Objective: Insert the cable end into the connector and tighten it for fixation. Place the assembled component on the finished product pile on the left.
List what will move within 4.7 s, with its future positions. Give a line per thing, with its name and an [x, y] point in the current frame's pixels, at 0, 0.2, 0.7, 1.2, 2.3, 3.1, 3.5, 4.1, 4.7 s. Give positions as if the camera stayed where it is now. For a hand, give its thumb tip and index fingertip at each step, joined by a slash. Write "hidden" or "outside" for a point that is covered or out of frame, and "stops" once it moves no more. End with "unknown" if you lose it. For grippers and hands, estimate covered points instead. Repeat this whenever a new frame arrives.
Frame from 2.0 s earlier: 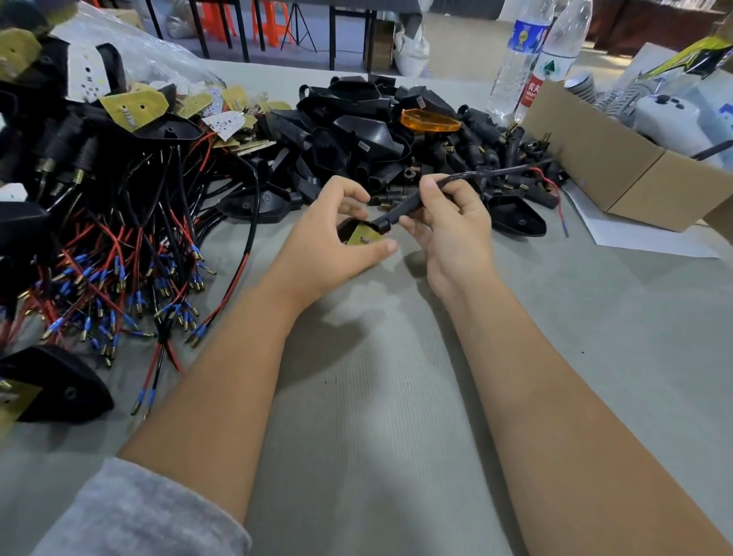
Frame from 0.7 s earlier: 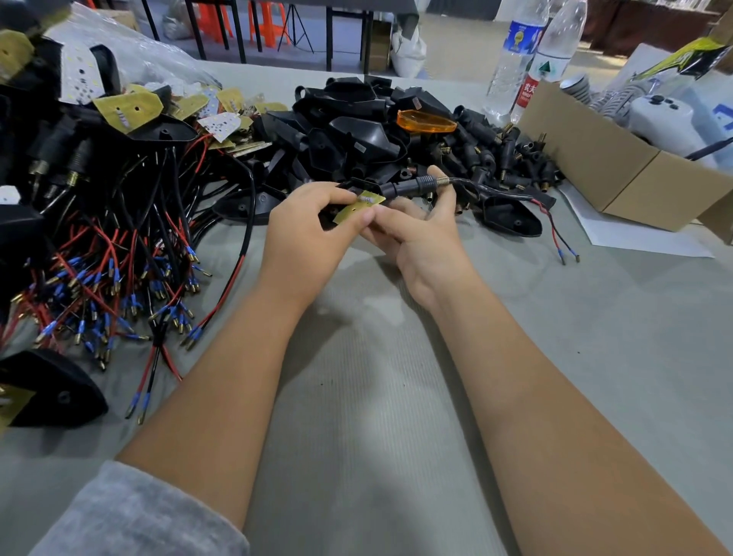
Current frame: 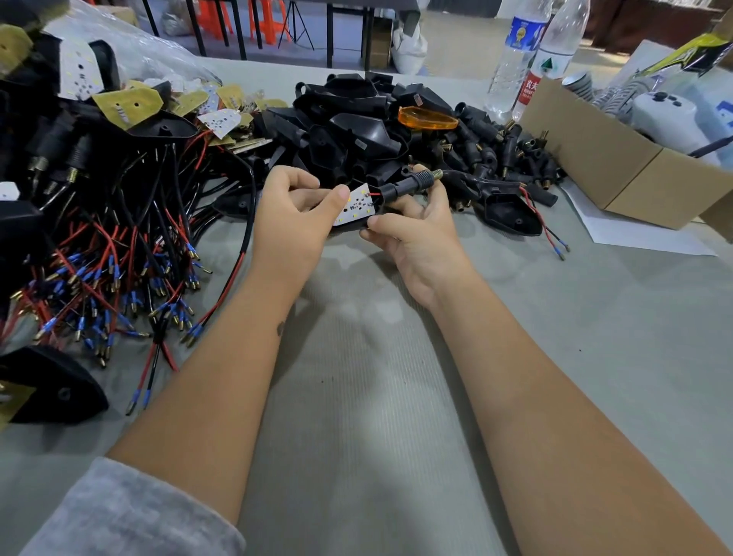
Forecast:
black turn signal assembly with stem, LED board and cable: [369, 202] [366, 207] [368, 212] [377, 210] [340, 205] [95, 14] outside outside outside
black cable with red leads and LED board: [251, 212] [251, 212] [251, 212] [251, 212] [251, 212] [251, 212] [251, 212] [251, 212] [234, 238]
left hand: [342, 187]/[322, 188] [342, 197]/[338, 189] [347, 201]/[337, 186] [346, 198]/[355, 197] [286, 162]/[316, 163] [83, 85]/[119, 58] outside [186, 156]/[207, 162] [258, 218]/[224, 228]
right hand: [366, 223]/[402, 176] [374, 202]/[397, 178] [363, 200]/[403, 181] [383, 200]/[422, 194] [352, 217]/[355, 213] [32, 41]/[53, 72] outside [274, 256]/[266, 261] [260, 263]/[259, 268]

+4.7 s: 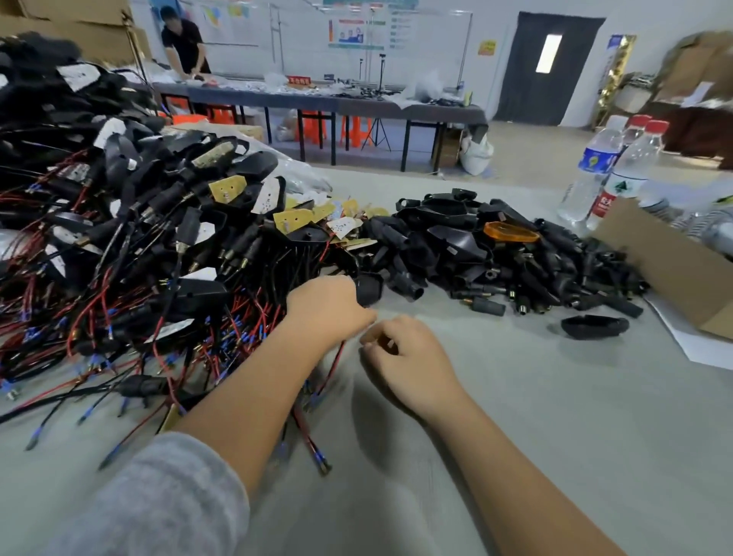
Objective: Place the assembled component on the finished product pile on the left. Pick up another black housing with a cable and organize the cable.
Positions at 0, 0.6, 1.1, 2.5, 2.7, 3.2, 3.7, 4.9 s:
black cable with red leads and LED board: [348, 321] [455, 279] [541, 303] [551, 289] [540, 286] [520, 292] [544, 302] [586, 291]
black plastic lamp housing: [594, 327] [594, 327] [594, 327] hidden [443, 327] [423, 315] [443, 323] [451, 300]
left hand: [367, 306]/[342, 312] [446, 291]/[447, 300] [521, 317]/[514, 327] [414, 292]/[431, 293] [422, 293]/[431, 290] [424, 308]/[415, 294] [432, 296]/[428, 289] [441, 307]/[450, 290]
right hand: [368, 345]/[366, 348] [481, 283]/[435, 283] [533, 293]/[510, 303] [513, 290]/[496, 305] [504, 292]/[483, 314] [495, 289]/[468, 312] [475, 304]/[473, 314] [504, 298]/[502, 301]

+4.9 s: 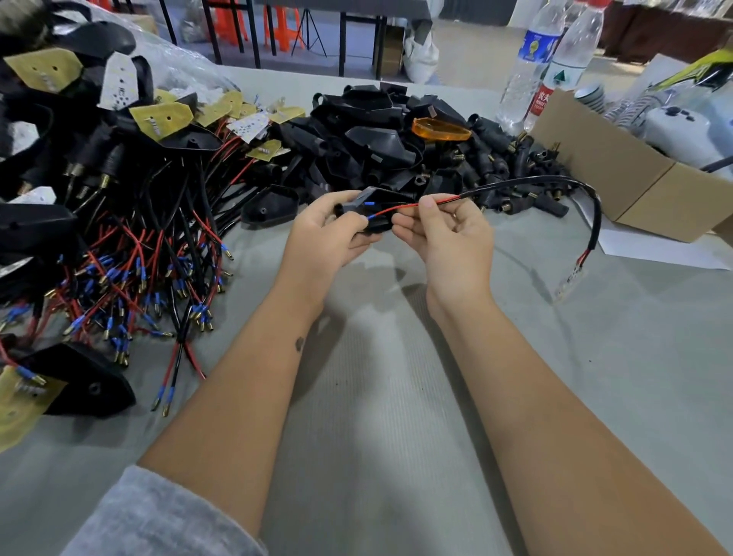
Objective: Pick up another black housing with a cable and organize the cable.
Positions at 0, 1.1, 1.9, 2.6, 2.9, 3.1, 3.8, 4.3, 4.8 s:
black cable with red leads and LED board: [510, 182] [480, 182] [445, 192] [418, 203] [386, 210] [363, 220] [348, 248] [339, 230] [345, 240]
black plastic lamp housing: [373, 210] [389, 210] [397, 206] [392, 227] [378, 217] [398, 215] [402, 219] [382, 196] [392, 217]
left hand: [358, 217]/[366, 195] [382, 224]/[376, 206] [355, 213]/[363, 198] [344, 220]/[354, 214] [331, 212]/[347, 207] [357, 213]/[368, 200] [386, 231]/[383, 205] [356, 209]/[360, 203] [364, 222]/[370, 211]
right hand: [426, 201]/[423, 203] [404, 212]/[397, 217] [461, 186]/[447, 196] [456, 193]/[446, 193] [425, 199]/[419, 198] [387, 215]/[379, 216] [411, 197]/[415, 221] [409, 215]/[412, 211] [490, 188]/[477, 198]

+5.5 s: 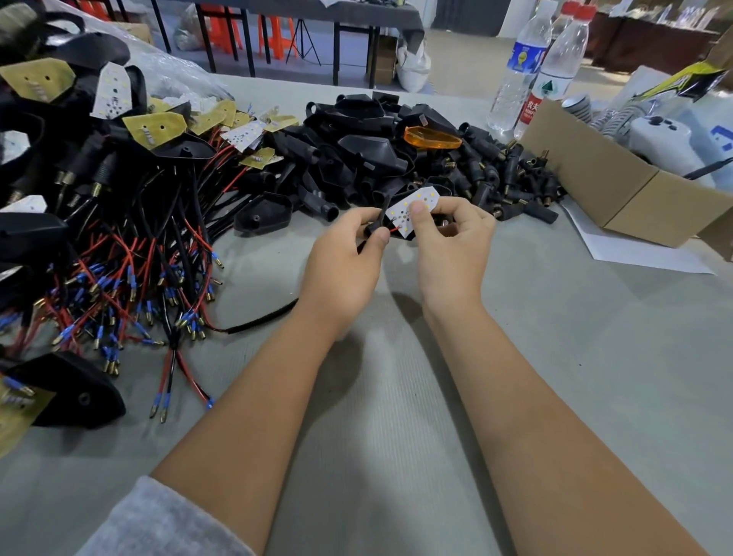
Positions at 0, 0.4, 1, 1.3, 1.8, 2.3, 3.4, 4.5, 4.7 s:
black cable with red leads and LED board: [295, 304] [282, 314] [283, 312] [278, 317] [289, 284] [320, 192] [300, 181] [444, 225] [466, 220]
black plastic lamp housing: [403, 216] [413, 219] [402, 226] [397, 235] [426, 223] [402, 229] [358, 290] [364, 333] [363, 328]
left hand: [382, 227]/[381, 212] [384, 228]/[384, 220] [398, 235]/[386, 228] [382, 229]/[378, 227] [371, 219]/[377, 203] [319, 195]/[333, 193] [334, 209]/[359, 196] [421, 258]/[437, 282] [418, 254]/[435, 281]
right hand: [413, 202]/[420, 205] [416, 209]/[452, 190] [408, 220]/[417, 205] [408, 215]/[407, 219] [425, 217]/[432, 207] [399, 223]/[416, 225] [355, 280]/[390, 249] [439, 200]/[423, 209] [461, 200]/[446, 213]

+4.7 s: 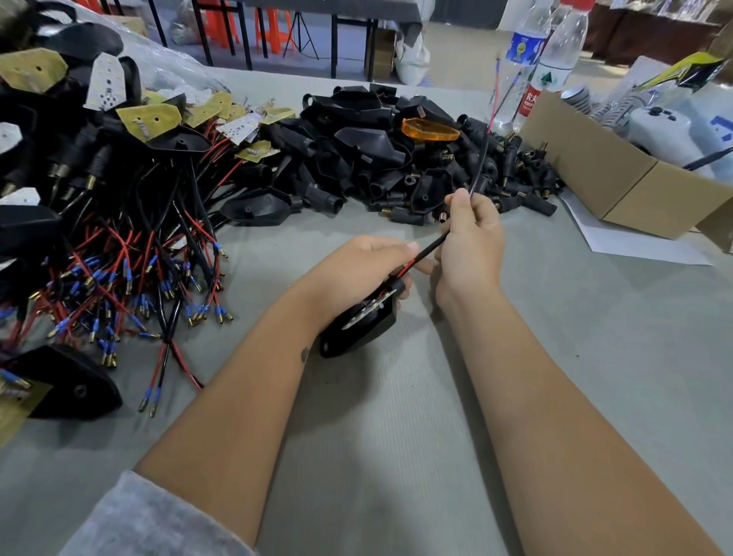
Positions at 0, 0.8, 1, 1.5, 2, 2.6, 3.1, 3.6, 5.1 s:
black cable with red leads and LED board: [464, 212] [382, 190] [385, 191] [374, 181] [374, 179] [392, 193] [371, 172] [325, 150] [319, 140]
black plastic lamp housing: [361, 321] [349, 293] [347, 291] [348, 289] [354, 286] [357, 297] [356, 292] [344, 266] [344, 261]
left hand: [416, 247]/[433, 273] [364, 229]/[377, 229] [364, 224]/[379, 226] [354, 216]/[369, 213] [352, 214]/[366, 209] [375, 218]/[380, 177] [358, 207]/[372, 193] [319, 192]/[338, 197] [308, 178]/[334, 180]
right hand: [459, 192]/[444, 204] [334, 243]/[363, 236] [339, 254]/[371, 239] [354, 265]/[362, 234] [366, 272]/[361, 229] [374, 214]/[361, 231] [351, 239]/[369, 210] [345, 249]/[353, 258] [340, 239]/[336, 248]

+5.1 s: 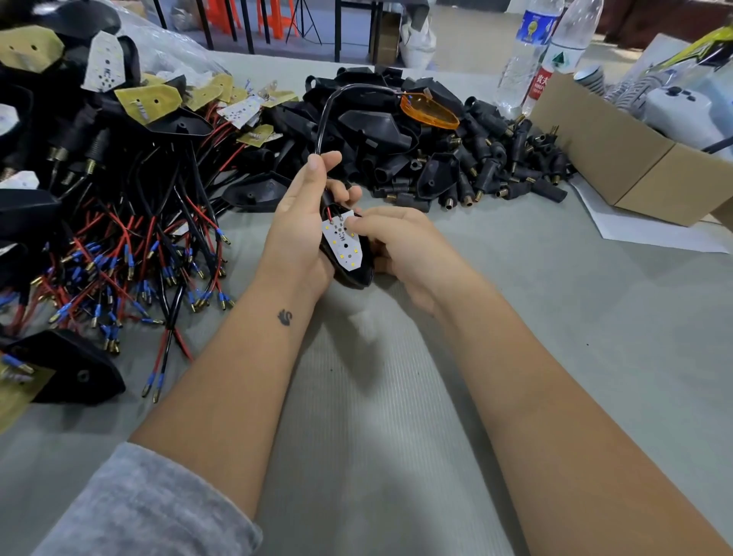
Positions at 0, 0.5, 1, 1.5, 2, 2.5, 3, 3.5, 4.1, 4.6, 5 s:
black cable with red leads and LED board: [323, 120] [323, 124] [337, 128] [305, 122] [312, 117] [320, 123] [302, 120] [415, 175] [400, 187] [394, 189] [411, 184]
black plastic lamp housing: [348, 246] [346, 242] [353, 244] [339, 229] [343, 231] [339, 239] [338, 238] [358, 277] stops
left hand: [311, 161]/[338, 163] [317, 170]/[340, 182] [330, 175]/[350, 183] [298, 170]/[322, 177] [301, 167]/[324, 178] [317, 182]/[323, 188] [311, 176]/[319, 183] [387, 212]/[396, 230] [376, 213]/[384, 230] [367, 211]/[369, 213] [363, 183]/[382, 216]
right hand: [344, 225]/[341, 234] [346, 227]/[354, 225] [353, 225]/[367, 213] [342, 214]/[349, 233] [351, 216]/[363, 252] [341, 219]/[380, 236] [336, 219]/[361, 231] [449, 145]/[426, 154] [403, 170]/[394, 185] [388, 176]/[385, 199] [409, 175]/[400, 186]

